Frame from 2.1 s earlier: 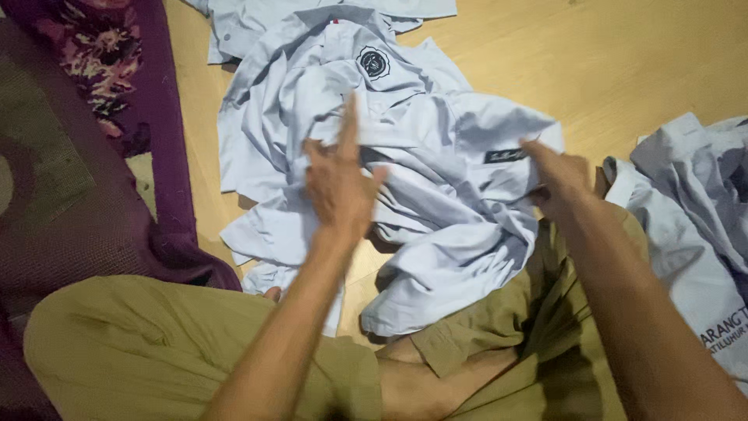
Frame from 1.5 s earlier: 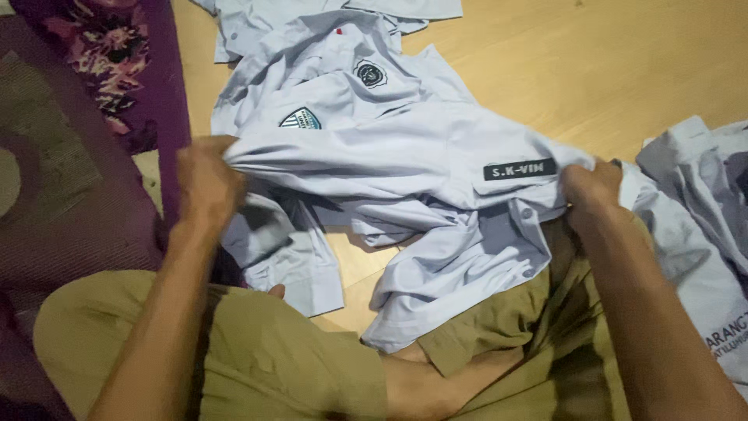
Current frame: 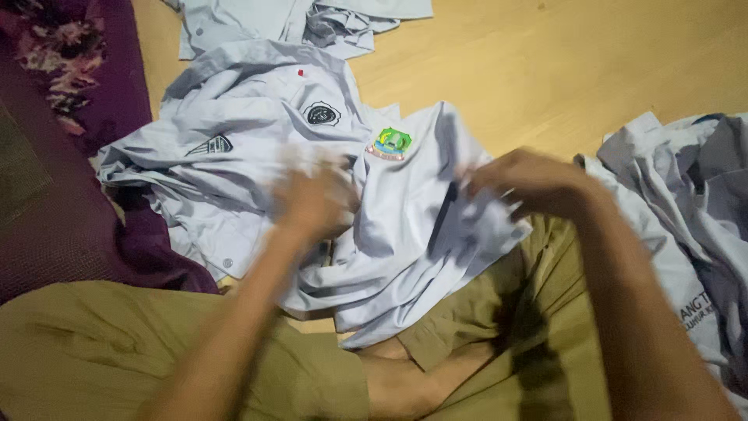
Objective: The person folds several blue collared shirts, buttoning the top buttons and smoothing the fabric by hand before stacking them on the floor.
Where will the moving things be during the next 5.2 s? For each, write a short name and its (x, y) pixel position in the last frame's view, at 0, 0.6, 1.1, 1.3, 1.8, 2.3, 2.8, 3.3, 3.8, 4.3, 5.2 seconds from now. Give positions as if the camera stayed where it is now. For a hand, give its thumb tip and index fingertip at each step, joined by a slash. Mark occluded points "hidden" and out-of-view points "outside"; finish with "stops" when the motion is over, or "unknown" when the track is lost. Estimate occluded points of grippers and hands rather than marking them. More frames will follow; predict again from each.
light blue collared shirt with patches: (327, 193) (333, 198) (422, 175) (361, 179) (311, 209) (325, 202) (339, 194) (347, 190) (339, 180) (327, 183) (335, 172)
left hand: (341, 207)/(331, 173) (334, 218)/(291, 123) (402, 218)/(393, 183) (343, 230)/(338, 195) (193, 256)/(200, 223) (147, 148)/(142, 162) (228, 170)/(204, 172) (187, 165)/(161, 171) (150, 144)/(151, 138) (155, 156)/(137, 185) (130, 164)/(144, 172)
right hand: (468, 176)/(466, 194) (472, 203)/(496, 189) (346, 118)/(369, 41) (221, 227)/(212, 178) (402, 192)/(402, 209) (478, 105)/(483, 80) (432, 180)/(442, 176) (506, 173)/(510, 158) (336, 298)/(336, 261) (467, 154)/(469, 147) (470, 171)/(483, 182)

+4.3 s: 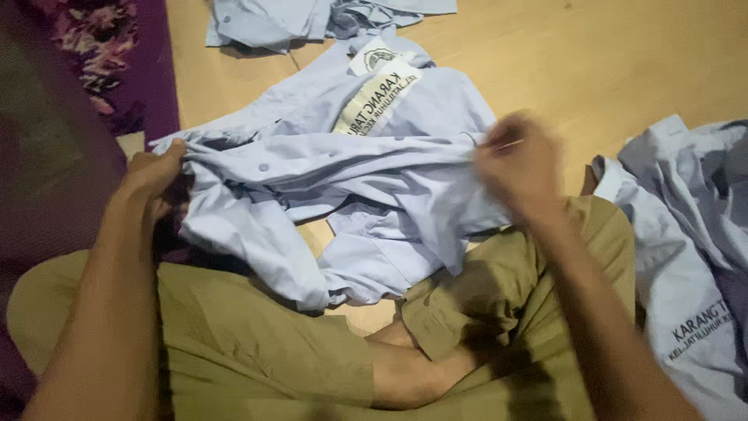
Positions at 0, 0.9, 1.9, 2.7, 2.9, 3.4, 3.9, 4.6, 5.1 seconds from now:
light blue collared shirt with patches: (345, 173) (353, 163) (346, 166) (310, 175) (294, 200) (280, 188) (303, 171) (340, 202) (339, 209)
left hand: (182, 141)/(162, 168) (157, 146)/(170, 155) (204, 171)/(134, 155) (331, 65)/(272, 51) (244, 131)/(224, 134) (114, 154)/(130, 124) (145, 148)/(169, 144) (273, 140)/(240, 131) (215, 165)/(184, 160)
right hand: (486, 149)/(488, 142) (488, 167)/(500, 178) (452, 200)/(477, 162) (288, 288)/(278, 278) (319, 220)/(317, 213) (477, 186)/(465, 181) (407, 113)/(410, 126) (411, 176)/(436, 150) (416, 190)/(410, 133)

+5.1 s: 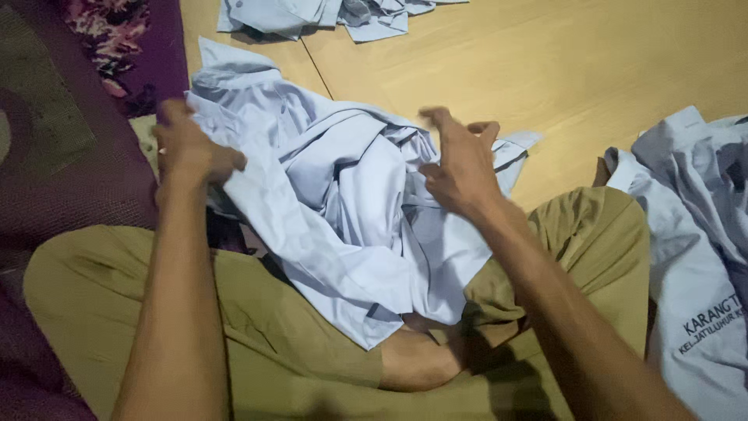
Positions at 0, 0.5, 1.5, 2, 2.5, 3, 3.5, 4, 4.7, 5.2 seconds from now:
light blue collared shirt with patches: (351, 193) (370, 184) (365, 190) (354, 191) (366, 206) (395, 216) (433, 237) (444, 249) (458, 245) (460, 241)
left hand: (228, 146)/(198, 140) (248, 185)/(205, 164) (286, 158)/(252, 167) (227, 170)/(202, 145) (466, 243)/(459, 219) (345, 179)/(335, 161) (358, 147)/(321, 171) (370, 160)/(307, 189) (318, 204)/(284, 190) (337, 235)/(344, 214)
right hand: (429, 174)/(426, 116) (562, 150)/(543, 134) (551, 206)/(549, 191) (449, 155)/(445, 139) (386, 154)/(402, 103) (477, 234)/(477, 246) (564, 160)/(546, 174) (579, 175)/(541, 182) (614, 172)/(606, 160) (601, 188)/(601, 171)

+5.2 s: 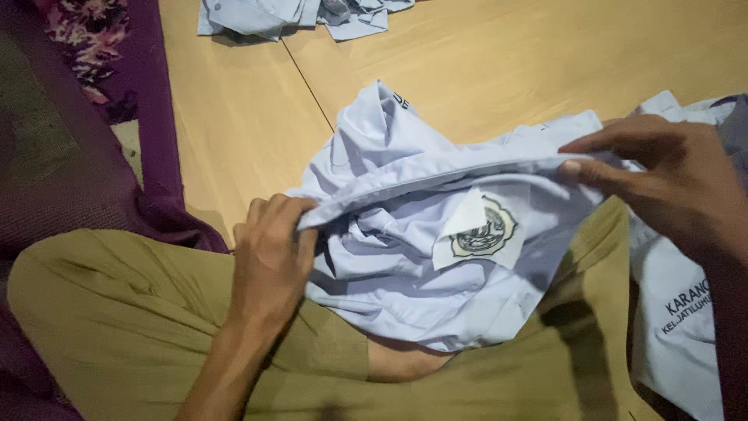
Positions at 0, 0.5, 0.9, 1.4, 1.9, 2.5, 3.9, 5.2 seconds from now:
light blue collared shirt with patches: (432, 228) (405, 228) (375, 229) (383, 244) (382, 247) (373, 240) (380, 233) (384, 227)
left hand: (312, 229)/(317, 208) (308, 221)/(293, 202) (222, 206)/(233, 204) (315, 223)/(277, 168) (319, 179)/(318, 175) (339, 162)/(335, 155) (254, 159)/(207, 182) (223, 176)/(199, 215)
right hand: (565, 167)/(564, 151) (473, 199)/(496, 192) (453, 218)/(458, 210) (430, 185)/(448, 204) (405, 187)/(413, 139) (410, 154)/(423, 166) (458, 137)/(539, 162) (508, 168)/(547, 208)

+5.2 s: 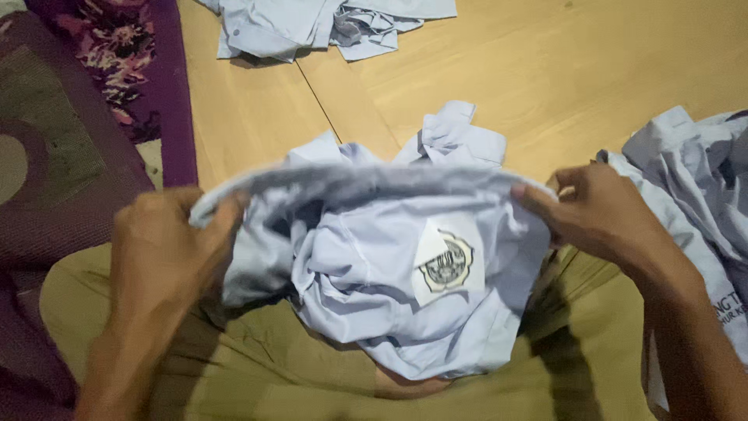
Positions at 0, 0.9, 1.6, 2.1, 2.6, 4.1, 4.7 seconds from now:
light blue collared shirt with patches: (392, 246) (379, 236) (401, 202) (406, 238) (388, 247) (401, 255) (408, 264)
left hand: (240, 197)/(217, 233) (408, 225)/(386, 160) (332, 223)/(322, 197) (371, 200)/(300, 138) (407, 211)/(373, 178) (363, 194)/(364, 169) (395, 206)/(417, 189)
right hand: (514, 189)/(553, 229) (393, 169)/(423, 155) (491, 81)/(504, 51) (441, 132)/(458, 111) (410, 194)/(410, 180) (431, 172)/(436, 171) (410, 172)/(404, 189)

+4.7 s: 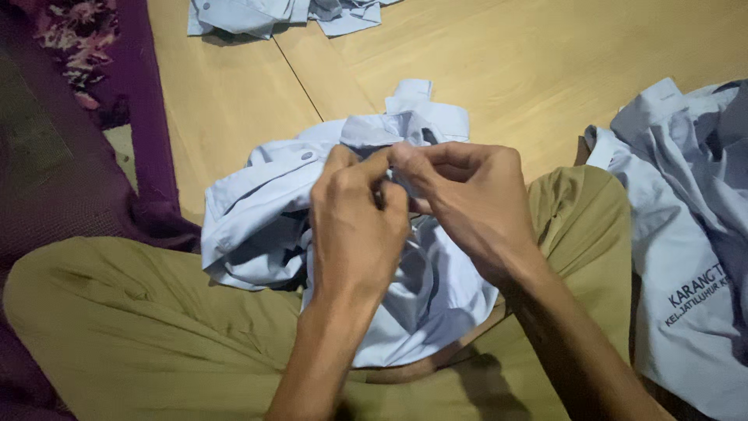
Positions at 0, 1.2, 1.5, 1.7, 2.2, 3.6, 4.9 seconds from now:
light blue collared shirt with patches: (397, 246) (391, 239) (388, 241) (394, 235) (381, 236) (379, 240) (380, 245)
left hand: (382, 185)/(405, 166) (435, 143)/(408, 142) (437, 160)/(425, 170) (395, 118)/(383, 170) (420, 161)/(409, 181) (402, 159)/(401, 174) (405, 155)/(413, 167)
right hand: (397, 147)/(392, 167) (422, 148)/(424, 161) (429, 153)/(434, 167) (429, 153)/(437, 163) (424, 161)/(428, 160) (433, 148)/(437, 161) (420, 155)/(417, 173)

